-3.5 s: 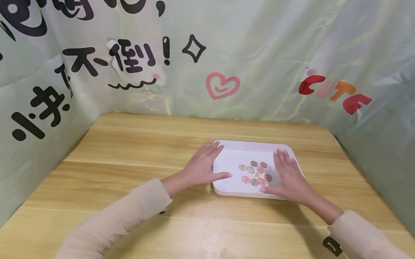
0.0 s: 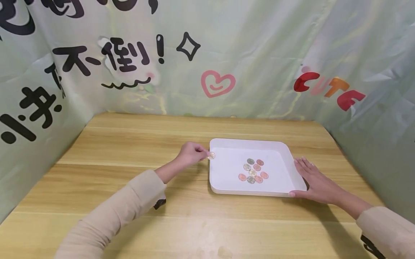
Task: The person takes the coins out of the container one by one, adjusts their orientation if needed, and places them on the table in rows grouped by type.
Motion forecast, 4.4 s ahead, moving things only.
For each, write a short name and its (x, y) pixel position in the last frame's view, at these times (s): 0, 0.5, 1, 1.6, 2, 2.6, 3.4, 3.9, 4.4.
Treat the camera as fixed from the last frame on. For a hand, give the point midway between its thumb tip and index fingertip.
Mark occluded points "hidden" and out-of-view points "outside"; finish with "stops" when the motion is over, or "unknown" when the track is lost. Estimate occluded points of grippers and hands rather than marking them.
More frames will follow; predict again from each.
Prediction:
silver coin: (211, 155) (196, 158) (197, 160) stops
left hand: (211, 156) (196, 159) (198, 162) (206, 154) (234, 161) (248, 177) (247, 179) (247, 181) (241, 174)

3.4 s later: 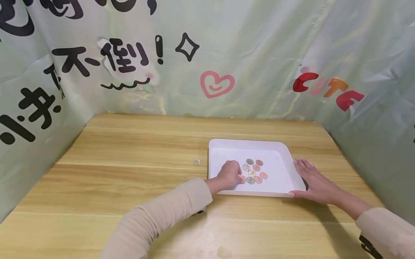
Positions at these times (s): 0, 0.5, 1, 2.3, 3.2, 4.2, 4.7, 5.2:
copper coin: (243, 178) (243, 177) (241, 174) (196, 174) (197, 178) stops
left hand: (246, 180) (246, 181) (241, 174) (196, 175) (196, 180) (244, 167) (253, 180) (254, 183)

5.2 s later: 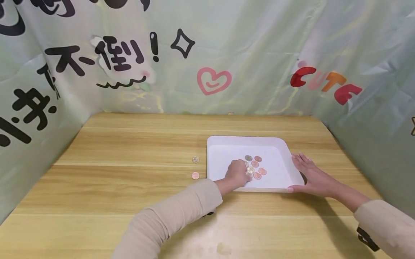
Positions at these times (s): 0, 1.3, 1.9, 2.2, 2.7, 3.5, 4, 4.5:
silver coin: (250, 177) (236, 168) (209, 157) (195, 157) (183, 159) stops
left hand: (252, 180) (236, 167) (210, 159) (195, 158) (184, 160) (183, 160) (206, 148) (236, 151)

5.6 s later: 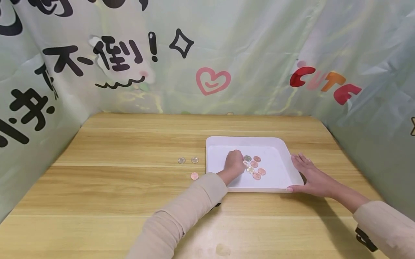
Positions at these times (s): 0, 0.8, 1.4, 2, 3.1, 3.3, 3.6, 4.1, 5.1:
silver coin: (245, 165) (242, 164) (231, 156) (207, 153) (170, 158) (168, 160) stops
left hand: (248, 165) (244, 163) (231, 157) (207, 155) (169, 160) (167, 162) (165, 162) (167, 156) (215, 156)

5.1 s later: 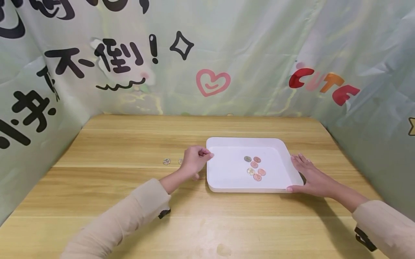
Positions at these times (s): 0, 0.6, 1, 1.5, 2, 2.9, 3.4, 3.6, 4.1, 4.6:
silver coin: (250, 171) (250, 171) (250, 171) (250, 170) (250, 171) (241, 165) (226, 158) (217, 157) (190, 154) (171, 156)
left hand: (215, 156) (245, 160) (254, 167) (256, 172) (254, 172) (242, 164) (227, 158) (217, 157) (190, 155) (170, 157)

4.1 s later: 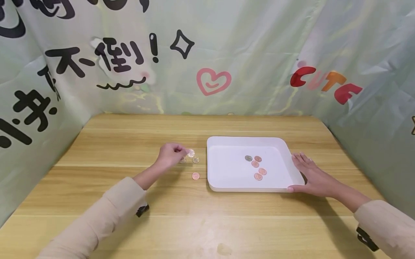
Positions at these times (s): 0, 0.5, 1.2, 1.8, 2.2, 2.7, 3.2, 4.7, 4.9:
silver coin: (191, 153) (172, 156) (156, 161) stops
left hand: (190, 154) (171, 156) (154, 163) (154, 163) (156, 156) (175, 151) (198, 152) (262, 170) (263, 174)

